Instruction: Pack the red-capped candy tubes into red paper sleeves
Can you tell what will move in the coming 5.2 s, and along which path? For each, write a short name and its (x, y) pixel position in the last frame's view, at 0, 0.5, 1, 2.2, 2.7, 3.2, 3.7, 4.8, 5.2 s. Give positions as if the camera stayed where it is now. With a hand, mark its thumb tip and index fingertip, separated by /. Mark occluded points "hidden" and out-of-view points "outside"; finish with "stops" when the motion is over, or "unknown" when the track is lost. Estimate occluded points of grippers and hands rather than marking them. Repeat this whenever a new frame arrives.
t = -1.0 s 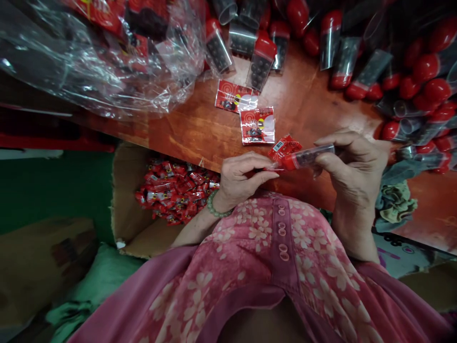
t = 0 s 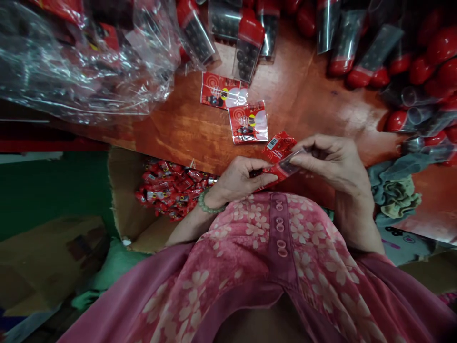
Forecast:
red-capped candy tube: (288, 166) (284, 175) (285, 189) (284, 185) (305, 176) (290, 179) (275, 184) (216, 186) hidden
red printed sleeve: (272, 172) (271, 184) (270, 200) (256, 166) (289, 160) (277, 171) (265, 170) (209, 182) hidden
left hand: (284, 178)/(283, 176) (289, 182)/(285, 184) (288, 193)/(279, 193) (280, 196)/(275, 179) (309, 187)/(301, 175) (302, 187)/(303, 169) (284, 188)/(295, 176) (226, 189)/(236, 181) (166, 189)/(148, 183)
right hand: (288, 158)/(291, 157) (284, 160)/(290, 159) (285, 181)/(290, 173) (283, 201)/(277, 179) (305, 191)/(298, 173) (293, 200)/(303, 178) (272, 200)/(284, 173) (236, 203)/(229, 192) (284, 149)/(290, 136)

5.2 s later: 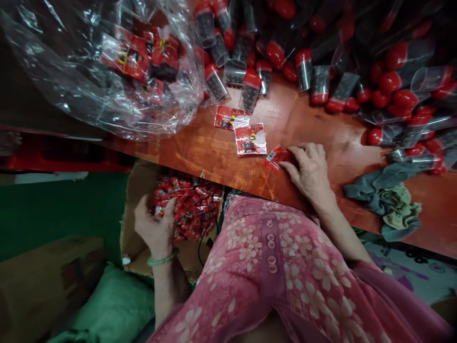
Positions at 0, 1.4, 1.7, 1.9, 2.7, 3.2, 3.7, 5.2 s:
red-capped candy tube: hidden hidden (297, 66) (296, 120) (299, 186) (288, 182) (287, 176) (288, 170)
red printed sleeve: (277, 158) (264, 168) (263, 172) (265, 169) (278, 189) (271, 187) (270, 180) (268, 172)
left hand: (178, 198)/(162, 194) (272, 170)/(263, 174) (268, 172)/(264, 174) (269, 172)/(261, 174) (283, 190)/(273, 191) (280, 187)/(276, 190) (281, 184)/(274, 192) (283, 171)/(280, 180)
right hand: (281, 162)/(286, 151) (282, 82)/(308, 67) (279, 111)/(275, 103) (281, 150)/(275, 138) (292, 189)/(288, 188) (283, 190)/(280, 188) (280, 184)/(276, 178) (282, 166)/(281, 165)

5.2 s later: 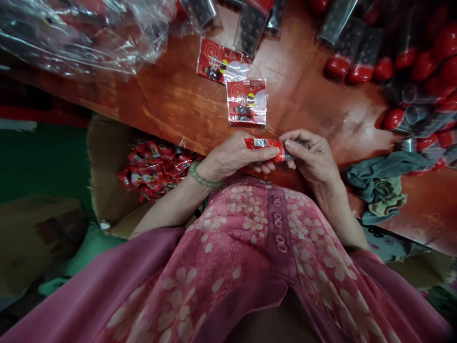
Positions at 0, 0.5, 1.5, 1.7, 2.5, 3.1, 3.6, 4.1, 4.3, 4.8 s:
red-capped candy tube: (289, 150) (290, 153) (294, 146) (294, 149) (293, 156) (295, 149) (288, 150) (285, 155) (284, 158) (281, 167)
red printed sleeve: (264, 149) (268, 151) (268, 160) (268, 163) (268, 167) (275, 157) (275, 156) (276, 160) (279, 162) (279, 169)
left hand: (284, 150)/(277, 160) (289, 156)/(279, 162) (298, 158)/(285, 167) (294, 163)/(276, 164) (290, 162)/(275, 170) (294, 154)/(277, 163) (296, 150)/(282, 162) (296, 157)/(281, 167) (296, 152)/(288, 167) (297, 156)/(288, 172)
right hand: (284, 143)/(281, 142) (291, 144)/(284, 143) (280, 143)/(284, 147) (282, 146)/(284, 153) (288, 159)/(288, 148) (289, 153)/(289, 142) (295, 145)/(290, 132) (295, 148)/(291, 138) (283, 163)/(290, 135) (285, 166)/(282, 146)

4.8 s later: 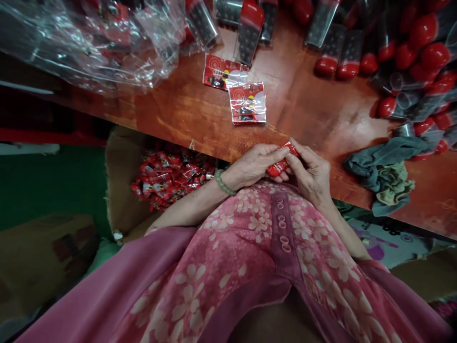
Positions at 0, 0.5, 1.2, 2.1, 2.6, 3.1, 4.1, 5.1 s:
red-capped candy tube: (331, 50) (331, 50) (331, 50) (331, 50) (315, 63) (308, 98) (285, 144) (279, 159)
red printed sleeve: (248, 104) (248, 104) (249, 105) (249, 110) (247, 102) (247, 100) (268, 148) (258, 151)
left hand: (297, 144)/(290, 163) (150, 183)/(134, 184) (245, 125)/(257, 118) (242, 126)/(260, 113) (254, 116)/(258, 114) (258, 114)/(253, 117) (269, 150)/(264, 153) (259, 163)/(265, 157)
right hand: (287, 157)/(283, 139) (267, 132)/(261, 118) (261, 120)/(254, 123) (292, 97)/(277, 95) (313, 71)/(308, 54) (319, 84)/(307, 91) (280, 152)/(272, 146) (279, 153)/(274, 144)

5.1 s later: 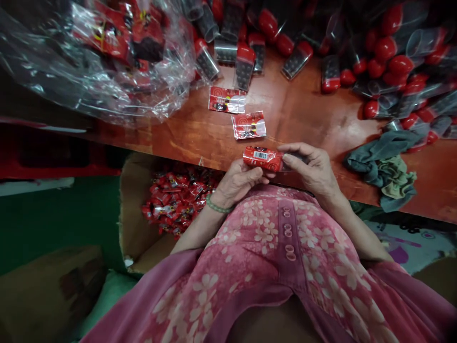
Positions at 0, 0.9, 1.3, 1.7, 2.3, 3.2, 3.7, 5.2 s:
red-capped candy tube: (281, 163) (283, 147) (287, 159) (284, 166) (286, 165) (272, 168) hidden hidden
red printed sleeve: (262, 158) (266, 127) (265, 138) (265, 149) (276, 152) (268, 162) hidden hidden
red-capped candy tube: (297, 60) (297, 60) (297, 60) (297, 60) (297, 60) (297, 60) (297, 60) (295, 96)
left hand: (265, 168)/(269, 163) (273, 137)/(268, 149) (278, 150)/(278, 149) (286, 163)/(280, 157) (290, 169)/(287, 169) (278, 172)/(278, 173) unknown
right hand: (281, 157)/(276, 151) (283, 149)/(282, 137) (283, 164)/(279, 144) (284, 174)/(280, 160) (287, 173)/(289, 161) (271, 180)/(277, 169) (265, 146)/(259, 131) (295, 99)/(287, 91)

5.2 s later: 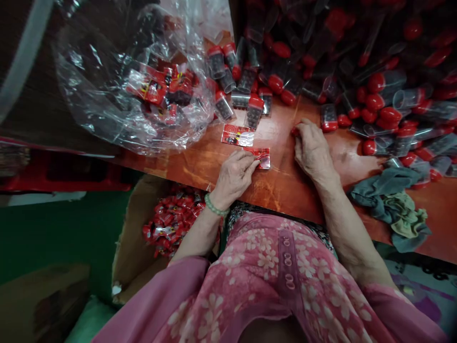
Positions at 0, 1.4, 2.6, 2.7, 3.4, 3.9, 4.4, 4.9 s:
red-capped candy tube: (298, 131) (298, 177) (285, 194) (286, 195) (293, 199) (288, 191) (285, 192) (284, 185)
red printed sleeve: (257, 158) (268, 181) (269, 200) (270, 201) (275, 203) (270, 191) (269, 179) (274, 177)
left hand: (259, 161)/(259, 165) (270, 187)/(266, 185) (275, 203)/(276, 205) (276, 205)/(277, 208) (285, 202)/(280, 203) (282, 192)/(282, 193) (280, 185)/(276, 190) (284, 189)/(279, 201)
right hand: (299, 135)/(291, 128) (291, 184)/(287, 175) (281, 200)/(275, 194) (280, 199)/(278, 194) (285, 198)/(286, 190) (284, 191)/(281, 179) (283, 197)/(278, 177) (282, 193)/(279, 171)

